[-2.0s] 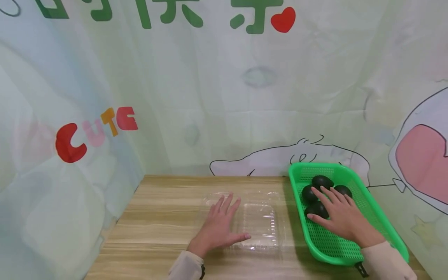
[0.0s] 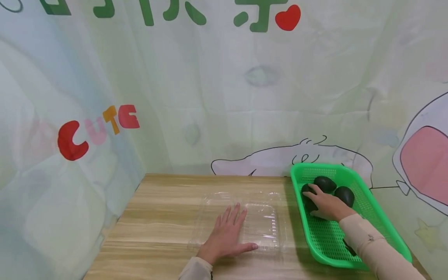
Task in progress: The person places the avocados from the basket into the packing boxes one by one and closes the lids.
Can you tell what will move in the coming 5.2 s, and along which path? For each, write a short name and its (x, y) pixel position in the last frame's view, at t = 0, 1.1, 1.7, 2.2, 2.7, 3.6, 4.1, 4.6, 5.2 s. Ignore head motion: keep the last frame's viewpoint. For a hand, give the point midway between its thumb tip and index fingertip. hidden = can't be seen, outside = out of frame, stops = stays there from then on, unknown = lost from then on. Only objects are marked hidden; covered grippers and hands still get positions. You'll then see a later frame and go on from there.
dark green avocado: (312, 208) (311, 209) (313, 207) (318, 204) (323, 200) (320, 201) (292, 210) (268, 216) (257, 234)
right hand: (297, 202) (295, 207) (297, 209) (301, 208) (306, 201) (304, 196) (278, 204) (256, 210) (249, 214)

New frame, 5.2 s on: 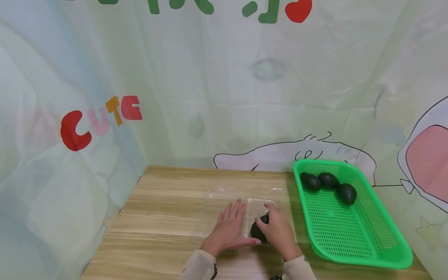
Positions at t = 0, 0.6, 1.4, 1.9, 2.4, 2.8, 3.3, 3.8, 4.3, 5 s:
dark green avocado: (260, 229) (252, 223) stops
right hand: (251, 209) (247, 207) (266, 205) (294, 193) (308, 182) (305, 178) (299, 178) (295, 181) (293, 183) (293, 187)

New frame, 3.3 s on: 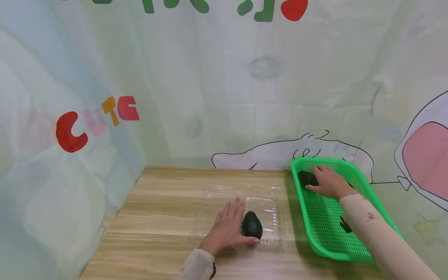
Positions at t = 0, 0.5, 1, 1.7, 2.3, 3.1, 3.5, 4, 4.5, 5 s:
dark green avocado: (307, 179) (307, 179) (305, 182) (307, 186) (310, 188) (333, 187) (328, 196) (291, 211) (266, 223) (267, 225)
right hand: (297, 177) (293, 179) (291, 182) (292, 185) (296, 186) (317, 184) (311, 189) (275, 203) (252, 215) (252, 217)

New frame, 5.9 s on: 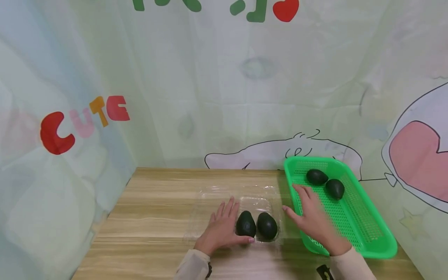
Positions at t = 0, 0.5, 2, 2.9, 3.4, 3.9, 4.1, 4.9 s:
dark green avocado: (317, 177) (317, 177) (313, 176) (309, 183) (308, 185) (309, 189) (310, 188) (321, 183)
right hand: (278, 194) (295, 173) (299, 173) (293, 182) (293, 184) (295, 186) (296, 186) (305, 182)

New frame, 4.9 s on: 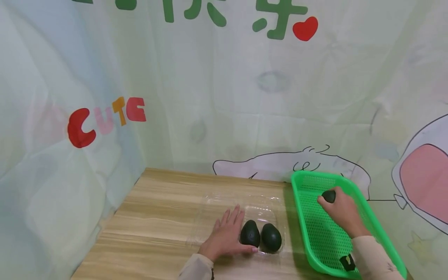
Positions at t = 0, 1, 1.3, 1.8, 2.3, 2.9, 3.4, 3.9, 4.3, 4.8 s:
dark green avocado: (330, 197) (302, 212) (283, 220) (271, 229) (274, 230) (265, 219) (265, 214) stops
right hand: (313, 194) (285, 207) (268, 215) (258, 224) (261, 226) (251, 224) (251, 221) (256, 219) (267, 214) (304, 191)

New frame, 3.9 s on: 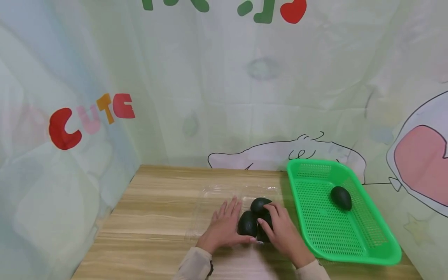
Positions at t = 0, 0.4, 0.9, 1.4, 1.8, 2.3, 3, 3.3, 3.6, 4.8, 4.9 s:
dark green avocado: (341, 198) (341, 198) hidden hidden hidden (336, 196) (335, 196) (334, 195) (330, 192) (276, 172) (270, 173)
right hand: (253, 211) (264, 206) (300, 180) (311, 177) (316, 188) (320, 194) (319, 194) (318, 193) (313, 190) (260, 168) (255, 169)

